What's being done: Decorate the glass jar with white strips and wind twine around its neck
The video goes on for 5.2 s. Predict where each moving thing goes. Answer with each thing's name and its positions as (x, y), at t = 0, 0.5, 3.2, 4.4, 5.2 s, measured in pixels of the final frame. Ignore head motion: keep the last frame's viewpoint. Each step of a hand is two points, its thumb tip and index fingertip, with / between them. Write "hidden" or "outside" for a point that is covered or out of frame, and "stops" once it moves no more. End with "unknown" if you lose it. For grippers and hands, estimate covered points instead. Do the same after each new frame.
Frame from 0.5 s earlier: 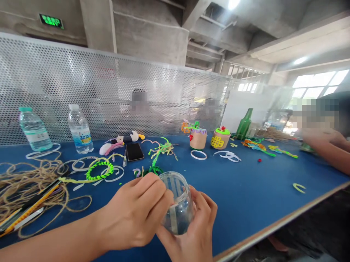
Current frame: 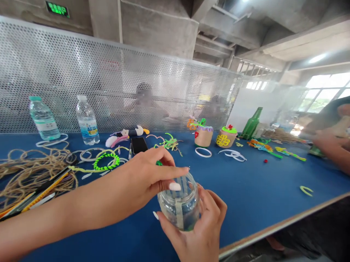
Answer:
clear glass jar: (179, 202) (177, 203) (159, 214) (166, 209) (164, 211)
left hand: (169, 180)/(189, 180) (164, 204)/(180, 219) (139, 230)/(126, 251) (144, 210)/(148, 195) (131, 222)/(138, 217)
right hand: (165, 205)/(199, 184) (164, 209)/(192, 192) (167, 218)/(171, 205) (158, 213)/(181, 193) (153, 215)/(173, 197)

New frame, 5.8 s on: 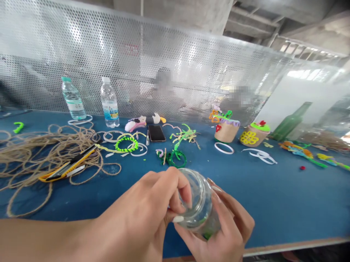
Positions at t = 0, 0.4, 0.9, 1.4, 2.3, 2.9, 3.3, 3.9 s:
clear glass jar: (196, 204) (196, 199) (212, 193) (216, 193) (219, 197) (225, 195) (223, 198) (220, 186)
left hand: (163, 203)/(177, 210) (161, 191)/(161, 195) (201, 162)/(190, 162) (217, 173)/(241, 122) (223, 178)/(219, 162) (171, 122)/(164, 120) (196, 152)/(206, 120) (201, 153)/(206, 155)
right hand: (178, 203)/(205, 194) (186, 197)/(209, 187) (195, 199)/(237, 179) (202, 204)/(239, 181) (203, 206)/(244, 183) (212, 202)/(248, 178) (219, 212)/(231, 179) (217, 200)/(230, 172)

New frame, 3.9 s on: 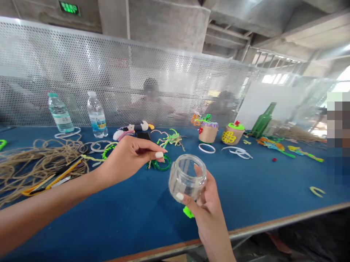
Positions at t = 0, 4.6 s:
tangled jute twine: (40, 164) (50, 107)
left hand: (163, 152)/(167, 153) outside
right hand: (182, 190)/(197, 167) (234, 41)/(214, 56)

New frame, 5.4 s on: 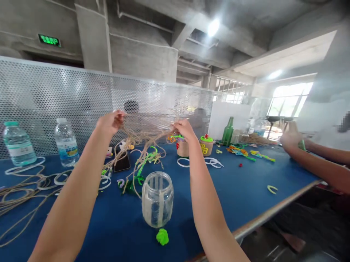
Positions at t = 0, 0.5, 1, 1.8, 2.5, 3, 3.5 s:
tangled jute twine: (139, 144) (126, 159) (122, 157) (106, 140) (38, 186) (28, 196) (24, 198)
right hand: (172, 121)/(171, 123) (180, 126)/(179, 126) (160, 120)/(160, 120) (204, 109)/(200, 110) (193, 111)/(195, 113) (159, 109)/(159, 108) (148, 112)/(155, 110)

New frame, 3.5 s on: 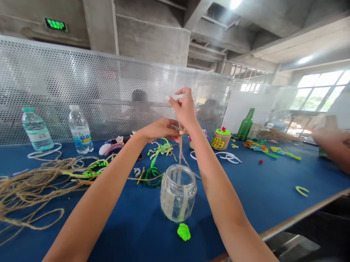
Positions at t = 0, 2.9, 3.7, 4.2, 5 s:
clear glass jar: (178, 194) (178, 194) (178, 194) (175, 183) (172, 183)
tangled jute twine: (44, 186) hidden hidden outside (28, 189)

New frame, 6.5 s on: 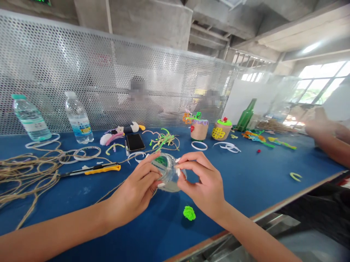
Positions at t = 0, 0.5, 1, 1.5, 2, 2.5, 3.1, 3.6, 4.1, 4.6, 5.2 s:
clear glass jar: (169, 173) (171, 174) (169, 186) (166, 183) (166, 184) (166, 183) (167, 185) (164, 184) (168, 188) stops
tangled jute twine: (30, 176) (39, 173) (36, 173) (41, 171) (40, 171) (42, 170) (47, 169) (46, 168) (41, 168) (40, 169) (37, 171)
white tape backing strip: (177, 167) (180, 169) (183, 180) (175, 180) (167, 180) (179, 187) (172, 186) (192, 197) (167, 186) (169, 190) (172, 192)
left hand: (157, 178)/(165, 182) (155, 176)/(163, 182) (152, 179)/(158, 187) (148, 170)/(152, 177) (148, 173)/(152, 182) (144, 169)/(149, 178) (145, 175)/(150, 184) (141, 171)/(147, 179) (144, 180)/(149, 189) stops
right hand: (182, 170)/(177, 171) (182, 170)/(180, 172) (185, 181)/(182, 183) (197, 174)/(188, 168) (169, 172)/(171, 173) (180, 176)/(183, 181) (176, 177)/(178, 181) (194, 187)/(195, 188) (171, 176)/(167, 181) (173, 179)/(171, 187) (176, 181)/(174, 189)

